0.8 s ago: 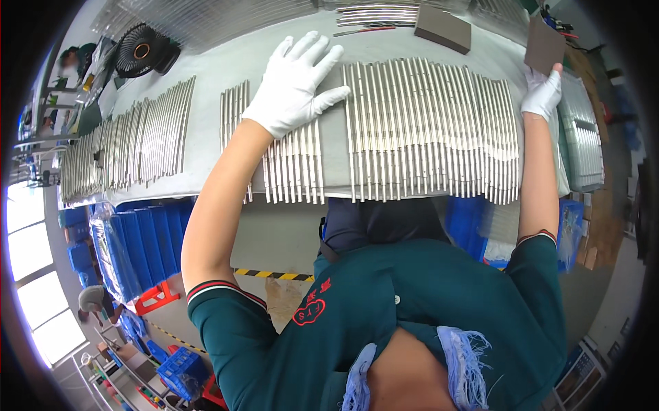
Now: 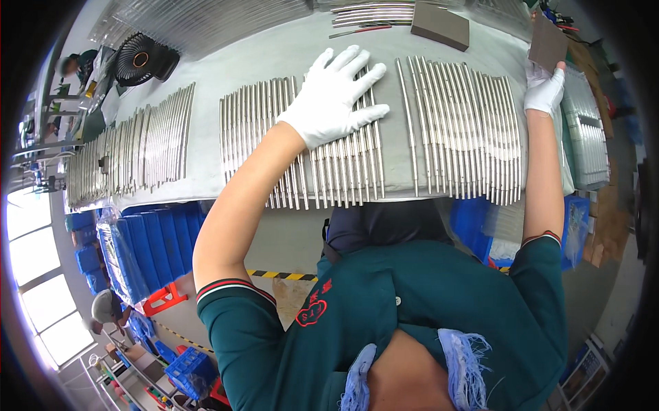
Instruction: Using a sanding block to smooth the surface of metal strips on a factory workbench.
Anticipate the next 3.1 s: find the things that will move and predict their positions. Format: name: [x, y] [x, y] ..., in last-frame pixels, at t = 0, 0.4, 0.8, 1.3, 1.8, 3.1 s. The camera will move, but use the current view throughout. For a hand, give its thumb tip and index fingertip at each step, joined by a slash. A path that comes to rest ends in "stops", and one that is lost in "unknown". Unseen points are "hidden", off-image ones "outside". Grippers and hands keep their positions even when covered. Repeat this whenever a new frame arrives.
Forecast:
bunch of shiny metal strips: [345, 149] [373, 148] [365, 147] [455, 148] [415, 147] [466, 126]
left hand: [384, 111]/[380, 65] [437, 118]/[434, 69] [423, 123]/[425, 74] [489, 129]/[494, 87] [442, 127]/[445, 86] [480, 196]/[489, 151]
right hand: [560, 62]/[550, 53] [559, 63]/[550, 54] [558, 58]/[547, 49] [558, 59]/[546, 48] [568, 68]/[546, 45] [554, 55]/[539, 45]

